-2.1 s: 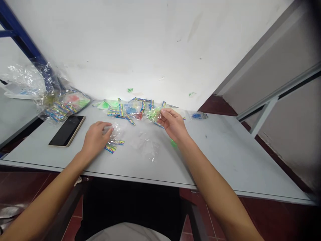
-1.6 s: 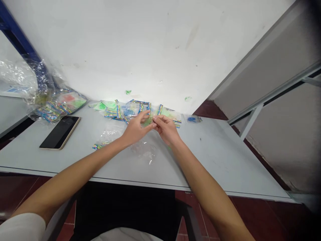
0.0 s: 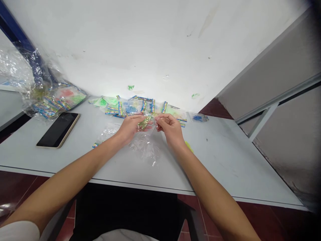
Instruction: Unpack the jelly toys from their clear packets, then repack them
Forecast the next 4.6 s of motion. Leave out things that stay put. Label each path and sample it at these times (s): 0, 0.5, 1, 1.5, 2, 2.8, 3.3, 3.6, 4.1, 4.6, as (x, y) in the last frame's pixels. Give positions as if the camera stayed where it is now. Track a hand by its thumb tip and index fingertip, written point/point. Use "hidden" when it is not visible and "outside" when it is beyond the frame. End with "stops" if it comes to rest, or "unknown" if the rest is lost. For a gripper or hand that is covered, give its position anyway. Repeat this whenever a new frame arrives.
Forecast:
small clear inner wrapper: (147, 123) (147, 123) (146, 124) (145, 125) (144, 125) (139, 125) (139, 121) (141, 124) (153, 150) (149, 151)
green jelly toy: (144, 124) (145, 123) (145, 125) (144, 126) (144, 126) (139, 127) (150, 133) (173, 134) (204, 155) (202, 148)
left hand: (148, 116)/(149, 119) (147, 115)/(148, 117) (150, 115)/(150, 120) (150, 115)/(151, 120) (147, 116)/(151, 119) (142, 112)/(145, 113) (136, 111)/(141, 110) (141, 112)/(145, 113) (160, 137)/(157, 141) (159, 140)/(157, 142)
right hand: (156, 117)/(158, 119) (157, 120)/(154, 118) (152, 123)/(151, 119) (150, 124)/(150, 119) (151, 124)/(149, 121) (144, 132)/(140, 132) (156, 132)/(154, 130) (179, 131)/(178, 130) (207, 152)/(206, 152) (201, 146)/(200, 141)

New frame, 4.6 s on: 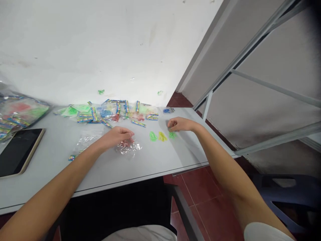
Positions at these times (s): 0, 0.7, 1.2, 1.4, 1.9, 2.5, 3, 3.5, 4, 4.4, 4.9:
clear packet with blue printed header: (145, 109) (145, 109) (142, 109) (142, 108) (121, 129) (122, 134) (123, 121) (117, 118) (117, 119) (86, 121) (89, 142)
small clear inner wrapper: hidden hidden hidden hidden (123, 126) (122, 127) (129, 120) (125, 116) (124, 119) (128, 116) (125, 123)
green jelly toy: (145, 109) (145, 109) (142, 109) (141, 108) (123, 125) (123, 125) (127, 119) (123, 116) (122, 119) (129, 115) (124, 122)
left hand: (136, 135)/(135, 137) (127, 128)/(127, 125) (129, 128)/(130, 129) (128, 119)/(127, 115) (125, 119)/(125, 119) (131, 125)/(131, 123) (124, 119)/(120, 119) (117, 113)/(115, 116) (118, 111)/(119, 120) (85, 116)/(86, 120) (98, 130)/(88, 118)
right hand: (171, 132)/(169, 129) (155, 113)/(153, 112) (147, 114)/(143, 111) (149, 108)/(144, 105) (132, 121)/(124, 118) (128, 120)/(126, 119) (138, 111)/(138, 112) (134, 115)/(133, 115) (129, 117)/(129, 120) (135, 113)/(136, 115) (130, 118)/(131, 121)

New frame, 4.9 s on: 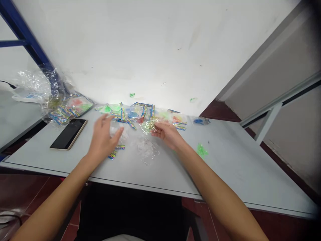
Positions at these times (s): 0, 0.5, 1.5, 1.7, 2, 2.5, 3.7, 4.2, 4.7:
small clear inner wrapper: (149, 127) (150, 125) (147, 129) (145, 127) (147, 127) (146, 127) (142, 129) (144, 129) (148, 126)
green jelly toy: (149, 126) (150, 123) (144, 130) (143, 128) (144, 128) (143, 128) (142, 130) (144, 131) (152, 129)
left hand: (124, 128)/(118, 117) (151, 125)/(147, 122) (149, 122)/(150, 125) (147, 120)/(149, 123) (146, 119)/(147, 120) (144, 120)/(147, 120) (143, 118)/(147, 120) (145, 120)/(150, 124) (145, 121)/(149, 125)
right hand: (155, 123)/(156, 126) (154, 121)/(153, 125) (151, 125)/(151, 125) (152, 125)/(152, 125) (156, 123)/(157, 122) (158, 122)/(160, 116) (148, 134)/(145, 135) (150, 129)/(149, 127) (158, 126)/(157, 126)

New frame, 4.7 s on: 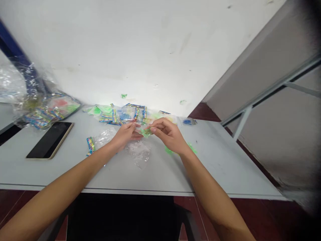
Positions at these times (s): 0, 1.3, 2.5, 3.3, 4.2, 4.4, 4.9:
small clear inner wrapper: (141, 129) (141, 140) (141, 144) (133, 159) (133, 159) (133, 159) hidden
green jelly toy: (146, 132) (173, 141) hidden hidden hidden hidden hidden
clear packet with blue printed header: hidden hidden hidden (155, 115) (140, 136) (140, 140) (138, 144)
green jelly toy: hidden hidden hidden (157, 118) (144, 130) (142, 132) (143, 136)
left hand: (138, 123)/(141, 127) (145, 128)/(145, 135) (144, 127)/(144, 130) (147, 133)/(143, 126) (139, 115)/(144, 122) (146, 127)/(146, 127) (148, 132)/(149, 133)
right hand: (152, 129)/(151, 129) (171, 134)/(174, 135) (169, 123)/(166, 122) (163, 121)/(159, 120) (158, 129)/(152, 128) (158, 130)/(150, 126) (152, 130)/(149, 126)

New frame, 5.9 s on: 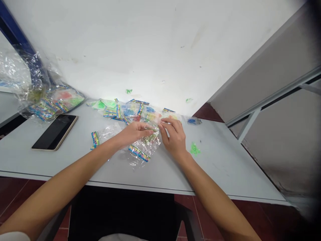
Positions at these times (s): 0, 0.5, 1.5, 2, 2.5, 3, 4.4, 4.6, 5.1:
clear packet with blue printed header: (143, 145) (144, 135) (113, 136) (103, 137) stops
small clear inner wrapper: (150, 137) (152, 130) (157, 124) (154, 123) (151, 120) (148, 126) (145, 129) (146, 128) (147, 131)
green jelly toy: (149, 137) (151, 128) (160, 124) (156, 124) (152, 120) (148, 127) (148, 130) (148, 130) (148, 133)
left hand: (158, 131)/(158, 134) (153, 123)/(141, 133) (110, 125)/(112, 127) (148, 121)/(147, 115) (147, 119)/(145, 120) (150, 120)/(142, 127) (147, 120)/(142, 121) (147, 119)/(142, 120) (151, 122)/(151, 125)
right hand: (161, 127)/(158, 126) (160, 127)/(160, 125) (166, 121)/(164, 124) (159, 121)/(157, 122) (155, 123)/(158, 117) (145, 131)/(148, 124) (153, 126)/(151, 122) (152, 127)/(150, 123) (151, 127)/(149, 123)

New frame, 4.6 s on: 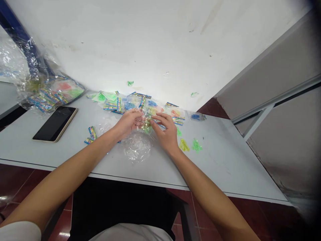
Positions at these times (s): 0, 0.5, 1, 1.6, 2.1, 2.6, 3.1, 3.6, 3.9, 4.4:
small clear inner wrapper: (145, 123) (146, 126) (145, 119) (146, 118) (147, 121) (149, 119) (148, 124) (147, 140) (145, 146) (144, 149)
green jelly toy: (148, 125) (148, 128) (145, 122) (150, 125) (176, 122) (197, 135) (189, 135) stops
left hand: (147, 113)/(142, 114) (151, 117)/(151, 120) (141, 109)/(145, 111) (144, 114)/(147, 117) (144, 114)/(146, 117) (146, 114)/(148, 116) (145, 114)/(147, 117) (150, 134)/(144, 137) (145, 145)/(139, 144) (157, 134)/(148, 125)
right hand: (152, 121)/(150, 118) (152, 122)/(149, 117) (152, 124)/(150, 122) (159, 122)/(158, 120) (178, 119)/(176, 118) (195, 129)/(191, 129) (185, 132)/(187, 129) (183, 116)/(178, 114) (157, 120)/(157, 108) (159, 115)/(158, 109)

